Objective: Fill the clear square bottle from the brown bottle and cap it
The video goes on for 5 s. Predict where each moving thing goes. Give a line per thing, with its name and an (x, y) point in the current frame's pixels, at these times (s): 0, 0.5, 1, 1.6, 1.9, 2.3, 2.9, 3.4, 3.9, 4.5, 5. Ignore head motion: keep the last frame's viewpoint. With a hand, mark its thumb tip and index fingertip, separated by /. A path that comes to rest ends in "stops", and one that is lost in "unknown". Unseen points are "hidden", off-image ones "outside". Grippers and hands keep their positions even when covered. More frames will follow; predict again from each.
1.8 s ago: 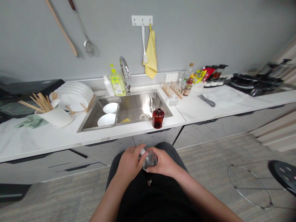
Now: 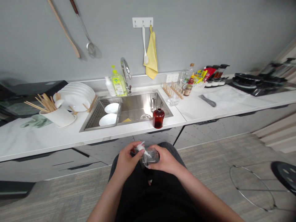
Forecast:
clear square bottle: (151, 157) (151, 156) (152, 153) (150, 147) (151, 144) (156, 142) (156, 143) (162, 144) (177, 140) (188, 140) (186, 136)
white pump cap: (141, 148) (135, 145) (94, 144) hidden hidden hidden (66, 131) (65, 131) (72, 129) stops
brown bottle: (158, 118) (158, 118) (158, 118) (158, 118) (158, 118) (158, 118) (158, 118) (158, 118) (158, 118) (158, 117) (149, 114)
left hand: (143, 150)/(141, 144) (137, 145)/(134, 142) (95, 141)/(91, 144) (75, 128)/(70, 133) (77, 127)/(72, 133) (77, 128)/(72, 132) (73, 127)/(70, 131) (70, 129)/(66, 130) (139, 127)/(135, 119) (164, 124)/(157, 115) (156, 122)/(149, 113)
right hand: (149, 168)/(148, 153) (149, 166)/(149, 150) (151, 161)/(150, 146) (149, 155)/(148, 141) (150, 152)/(150, 138) (153, 148)/(154, 136) (154, 150)/(154, 137) (159, 151)/(160, 137) (174, 147)/(175, 134) (184, 147)/(187, 134) (182, 142)/(184, 130)

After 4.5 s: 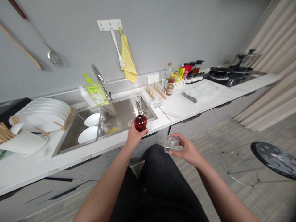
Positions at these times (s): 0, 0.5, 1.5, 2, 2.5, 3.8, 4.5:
clear square bottle: (172, 144) (169, 140) (158, 142) (137, 159) (113, 173) (97, 102) (102, 103)
brown bottle: (141, 123) (130, 123) (131, 126) (129, 127) (129, 127) (116, 102) (119, 105)
left hand: (148, 129)/(139, 120) (138, 129)/(130, 121) (136, 134)/(127, 121) (136, 173)/(130, 151) (114, 182)/(107, 166) (97, 105)/(95, 98) (101, 105)/(100, 101)
right hand: (168, 152)/(170, 137) (165, 148)/(167, 134) (155, 151)/(157, 136) (136, 172)/(136, 149) (133, 149)/(137, 134) (115, 106)/(116, 98) (117, 110)/(117, 101)

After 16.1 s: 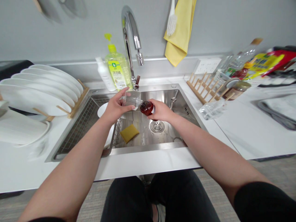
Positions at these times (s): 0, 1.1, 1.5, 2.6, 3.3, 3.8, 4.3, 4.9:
brown bottle: (147, 108) (146, 109) (146, 109) (146, 113) (145, 113) (144, 115) stops
right hand: (149, 117)/(145, 105) (147, 118)/(144, 105) (148, 119)/(144, 105) (144, 121)/(142, 106) (143, 122)/(142, 106) (141, 123)/(141, 107) stops

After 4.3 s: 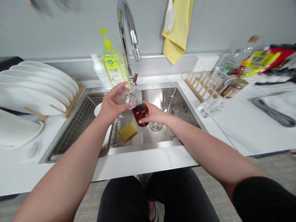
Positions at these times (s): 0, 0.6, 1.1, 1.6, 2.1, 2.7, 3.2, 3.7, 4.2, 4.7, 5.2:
clear square bottle: (130, 96) (130, 96) (130, 97) (130, 96) (130, 96) (130, 97) (128, 97) (124, 96) (121, 97) (128, 99) (164, 193)
brown bottle: (141, 115) (141, 115) (141, 115) (141, 115) (141, 115) (141, 115) (142, 110) (146, 106) (174, 106) (255, 132) (293, 142)
left hand: (134, 107)/(126, 84) (135, 108)/(127, 84) (135, 108)/(127, 84) (135, 107)/(127, 84) (136, 107)/(127, 84) (135, 107)/(127, 84) (133, 105)/(122, 84) (126, 100)/(118, 90) (124, 102)/(123, 91) (130, 108)/(129, 92) outside/(152, 164)
right hand: (139, 123)/(138, 107) (139, 124)/(137, 107) (139, 124)/(137, 107) (139, 124)/(137, 108) (140, 124)/(137, 107) (140, 124)/(137, 107) (140, 120)/(139, 102) (142, 115)/(144, 96) (164, 116)/(176, 90) (242, 134)/(256, 120) (277, 169)/outside

